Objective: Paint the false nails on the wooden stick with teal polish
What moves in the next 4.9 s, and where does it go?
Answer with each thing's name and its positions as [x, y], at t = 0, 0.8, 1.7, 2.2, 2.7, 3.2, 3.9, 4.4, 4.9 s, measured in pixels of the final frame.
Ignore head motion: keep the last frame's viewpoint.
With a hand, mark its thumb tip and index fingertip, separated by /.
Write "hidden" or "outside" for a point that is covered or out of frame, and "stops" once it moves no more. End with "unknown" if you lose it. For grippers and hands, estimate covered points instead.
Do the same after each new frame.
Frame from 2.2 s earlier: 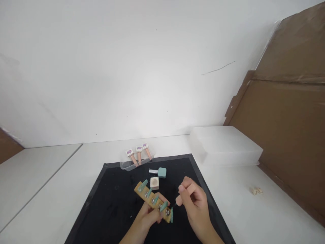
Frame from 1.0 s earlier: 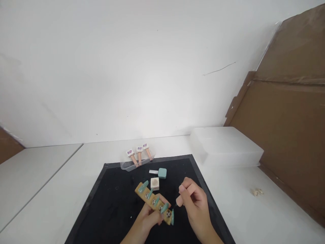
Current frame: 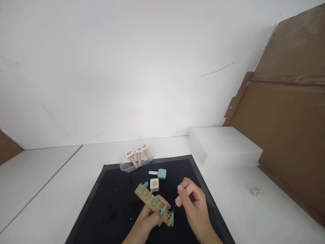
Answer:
nail polish brush with pink handle: [181, 197] [181, 198] [181, 201] [182, 196] [181, 198] [183, 190] [174, 202] [175, 199] [176, 197]
left hand: [165, 216]/[167, 209] [165, 215]/[167, 209] [164, 214]/[167, 207] [164, 214]/[166, 208] [165, 215]/[167, 209] [167, 210]/[168, 204] [170, 208]/[170, 208] [170, 211]/[170, 212] [169, 213]/[170, 213]
right hand: [180, 185]/[186, 205] [179, 186]/[185, 205] [179, 189]/[185, 210] [181, 185]/[185, 204] [179, 187]/[184, 207] [185, 184]/[180, 195] [173, 199]/[171, 203] [174, 195]/[172, 202] [175, 191]/[173, 199]

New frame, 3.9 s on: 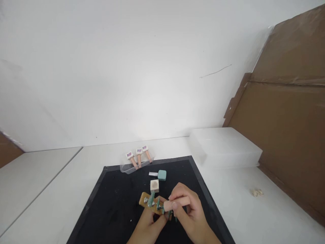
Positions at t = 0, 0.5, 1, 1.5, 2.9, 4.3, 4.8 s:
nail polish brush with pink handle: [173, 204] [174, 201] [175, 199] [176, 197] [179, 197] [178, 201] [176, 208]
right hand: [172, 201]/[170, 205] [173, 198]/[171, 204] [174, 193]/[172, 201] [176, 190]/[175, 202] [178, 190]/[178, 205] [177, 194]/[175, 205] [175, 202]/[173, 209]

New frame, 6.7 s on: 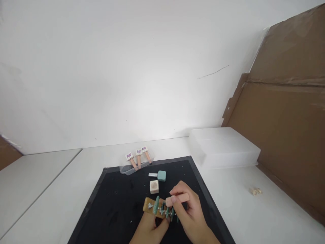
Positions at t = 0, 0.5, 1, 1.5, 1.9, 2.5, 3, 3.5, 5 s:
nail polish brush with pink handle: [174, 200] [175, 199] [175, 197] [176, 195] [175, 190] [168, 193] [166, 193] [165, 193] [169, 193]
left hand: [170, 214]/[171, 211] [170, 214]/[170, 209] [169, 214]/[170, 210] [169, 216]/[170, 210] [159, 217]/[165, 216] [153, 224]/[161, 230] [152, 225]/[161, 230] [151, 224]/[160, 229] [158, 222]/[166, 224]
right hand: [174, 194]/[171, 198] [174, 193]/[171, 199] [174, 193]/[172, 199] [176, 191]/[173, 196] [177, 187]/[175, 186] [172, 195]/[170, 190] [170, 196]/[167, 192] [170, 198]/[165, 195] [174, 197]/[169, 195]

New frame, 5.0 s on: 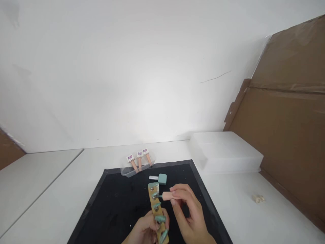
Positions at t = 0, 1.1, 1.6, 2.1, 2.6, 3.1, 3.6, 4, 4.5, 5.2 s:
wooden stick with teal false nails: [157, 212] [158, 213] [162, 215] [161, 215] [160, 214] [161, 216] stops
left hand: [159, 225]/[167, 228] [160, 227]/[168, 227] [168, 241]/[171, 237] [167, 239]/[170, 237] [163, 236]/[168, 235] [163, 241]/[170, 239] [165, 243]/[171, 240] outside/[171, 241] [165, 241]/[171, 240] [163, 243]/[170, 241]
right hand: [176, 200]/[171, 198] [178, 195]/[173, 195] [180, 198]/[175, 196] [179, 197]/[175, 197] [179, 195]/[175, 196] [178, 197]/[173, 198] [178, 196]/[174, 197] [178, 195]/[175, 198] stops

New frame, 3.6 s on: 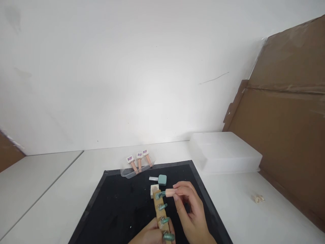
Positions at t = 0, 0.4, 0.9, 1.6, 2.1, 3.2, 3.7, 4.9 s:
nail polish brush with pink handle: [174, 192] [174, 193] [174, 193] [175, 192] [174, 193] [175, 189] [180, 187] [185, 186]
left hand: [166, 243]/[172, 240] outside/[171, 241] [166, 241]/[172, 240] [164, 243]/[171, 241] outside/[172, 242] [164, 241]/[170, 240] [167, 230]/[170, 225] [173, 221]/[175, 210]
right hand: [178, 196]/[174, 197] [179, 195]/[175, 198] [179, 195]/[176, 199] [180, 193]/[177, 196] [178, 194]/[176, 199] [178, 188]/[175, 188] [184, 183]/[183, 181] [189, 180]/[191, 177]

